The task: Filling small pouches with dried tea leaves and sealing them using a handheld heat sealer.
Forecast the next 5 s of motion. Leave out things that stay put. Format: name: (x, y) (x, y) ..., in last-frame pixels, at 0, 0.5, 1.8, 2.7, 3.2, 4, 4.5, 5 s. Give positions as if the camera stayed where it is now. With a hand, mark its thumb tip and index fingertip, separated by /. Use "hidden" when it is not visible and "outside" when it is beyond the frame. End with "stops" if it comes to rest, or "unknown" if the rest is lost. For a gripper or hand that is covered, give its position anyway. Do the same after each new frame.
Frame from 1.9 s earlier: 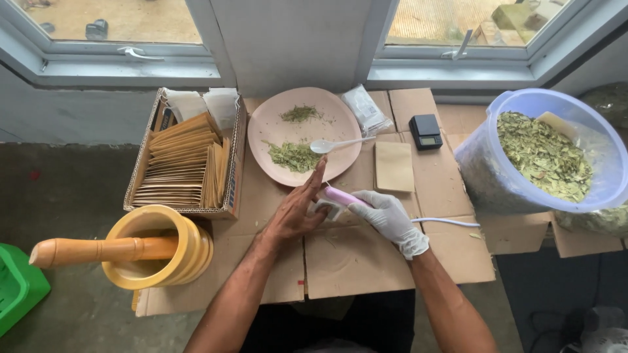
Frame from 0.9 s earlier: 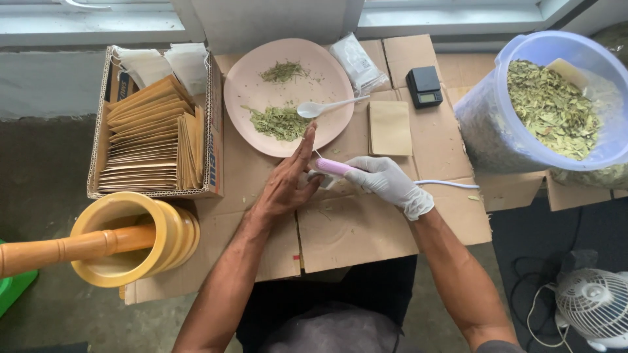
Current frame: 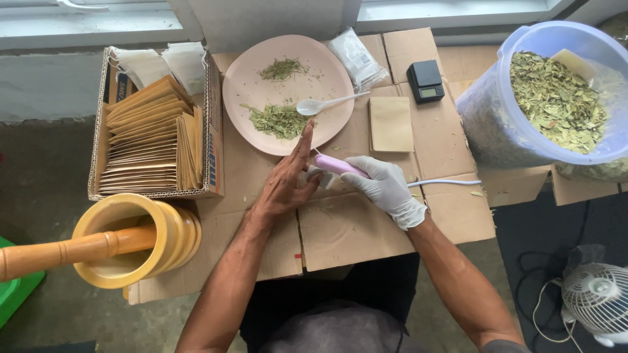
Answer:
pink handheld heat sealer: (348, 170) (352, 170) (467, 149) (465, 139) stops
white filled tea bag: (322, 176) (323, 175) (327, 168) (326, 166) (325, 166) (314, 157) (331, 178) (330, 182)
brown kraft paper pouch: (391, 124) (391, 124) (391, 124) (391, 124) (395, 124) (389, 106) (314, 163) (317, 165)
left hand: (322, 175)/(313, 123) (323, 177)/(314, 125) (321, 175)/(306, 123) (318, 175)/(304, 123) (317, 175)/(303, 123) (307, 167)/(277, 110) (322, 191)/(310, 125) (322, 191)/(316, 133)
right hand: (341, 176)/(342, 161) (343, 175)/(346, 158) (438, 157)/(463, 140) (418, 153)/(426, 119) (402, 157)/(400, 142) (420, 86)/(415, 77) (331, 162)/(328, 150) (334, 177)/(341, 162)

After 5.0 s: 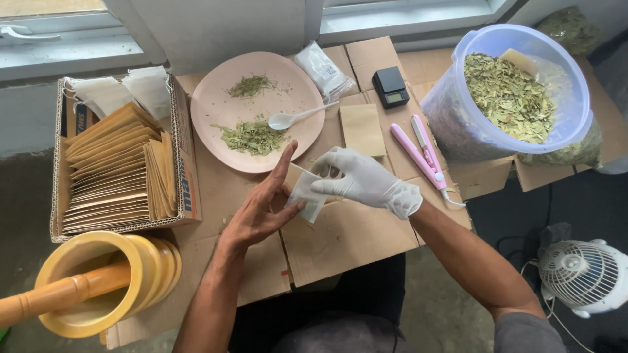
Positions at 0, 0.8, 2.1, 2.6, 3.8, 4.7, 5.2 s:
white filled tea bag: (308, 195) (343, 163) (323, 184) (327, 196) (335, 196) hidden hidden
brown kraft paper pouch: (293, 179) (297, 198) (297, 182) (301, 189) (312, 189) (314, 189) (322, 201)
left hand: (301, 205)/(289, 149) (291, 194)/(244, 138) (312, 196)/(313, 169) (312, 198)/(309, 172) (320, 205)/(317, 177) (309, 210)/(309, 158) (322, 219)/(328, 169)
right hand: (311, 190)/(317, 174) (348, 151)/(341, 145) (302, 190)/(315, 190) (307, 180)/(310, 188) (316, 187)/(325, 195) (324, 191)/(329, 184) (336, 197)/(324, 191)

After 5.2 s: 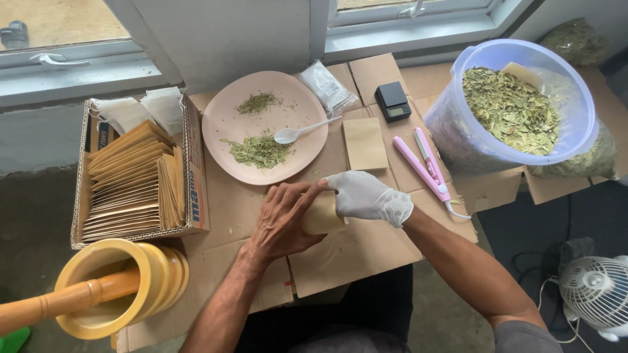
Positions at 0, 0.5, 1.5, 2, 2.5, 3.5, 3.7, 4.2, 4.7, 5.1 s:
white filled tea bag: hidden (326, 179) (315, 172) (314, 170) (312, 174) (309, 174) (306, 176) (302, 184) hidden hidden
brown kraft paper pouch: (322, 212) (314, 203) (300, 191) (293, 190) (291, 191) (289, 190) (290, 189) (287, 189) (290, 189) (305, 173)
left hand: (322, 230)/(325, 181) (324, 216)/(309, 179) (324, 210)/(286, 166) (317, 202)/(277, 167) (316, 198)/(275, 169) (307, 194)/(273, 167) (306, 194)/(275, 166) (301, 196)/(276, 167) (310, 198)/(283, 176) (268, 178)/(275, 161)
right hand: (335, 208)/(325, 202) (324, 190)/(316, 180) (312, 169)/(306, 152) (307, 185)/(307, 166) (315, 187)/(316, 178) (308, 189)/(308, 180) (308, 190)/(307, 181) (298, 205)/(291, 187) (280, 215)/(278, 199) (306, 181)/(309, 148)

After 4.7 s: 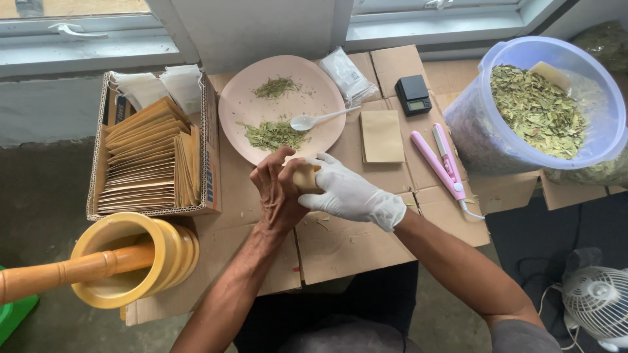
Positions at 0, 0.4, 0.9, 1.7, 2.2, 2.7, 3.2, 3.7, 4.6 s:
brown kraft paper pouch: (306, 176) (324, 160) (325, 173) (315, 166) (312, 170) (309, 172) (315, 176) (313, 184) (314, 183)
left hand: (325, 187)/(301, 162) (287, 163)/(293, 147) (295, 165)/(301, 159) (296, 173)/(290, 160) (301, 170)/(301, 162) (290, 165)/(303, 194) (298, 173)/(314, 158) (320, 189)/(326, 181) (277, 168)/(301, 149)
right hand: (295, 202)/(293, 185) (325, 168)/(329, 136) (323, 189)/(322, 142) (344, 178)/(345, 162) (349, 181)/(346, 166) (341, 189)/(327, 163) (338, 193)/(324, 173) (326, 204)/(309, 182) (319, 209)/(301, 184)

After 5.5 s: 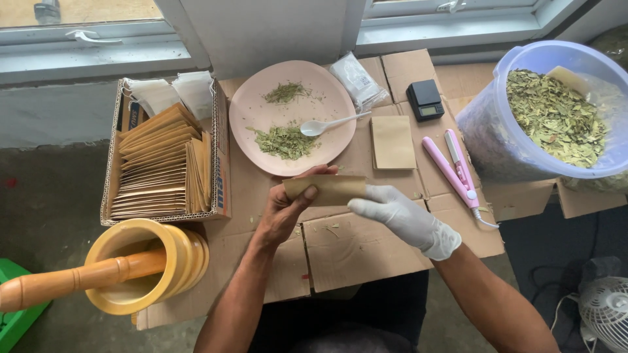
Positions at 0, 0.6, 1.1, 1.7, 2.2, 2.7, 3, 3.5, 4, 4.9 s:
brown kraft paper pouch: (326, 189) (321, 177) (316, 176) (327, 192) (328, 211) (328, 223) (329, 217) (326, 219) (326, 219) (334, 192)
left hand: (319, 189)/(328, 163) (313, 186)/(317, 164) (298, 184)/(302, 161) (308, 195)/(317, 177) (324, 187)/(326, 179) (330, 193)/(334, 185) (320, 188)/(327, 182) (320, 191)/(321, 187) (321, 197)/(325, 189) (328, 198)/(333, 184)
right hand: (344, 202)/(327, 184) (351, 189)/(353, 171) (354, 188)/(354, 170) (347, 176)/(348, 174) (337, 188)/(339, 182) (331, 198)/(324, 187) (333, 189)/(329, 183) (333, 197)/(330, 189) (333, 195)/(327, 191) (351, 177)/(346, 170)

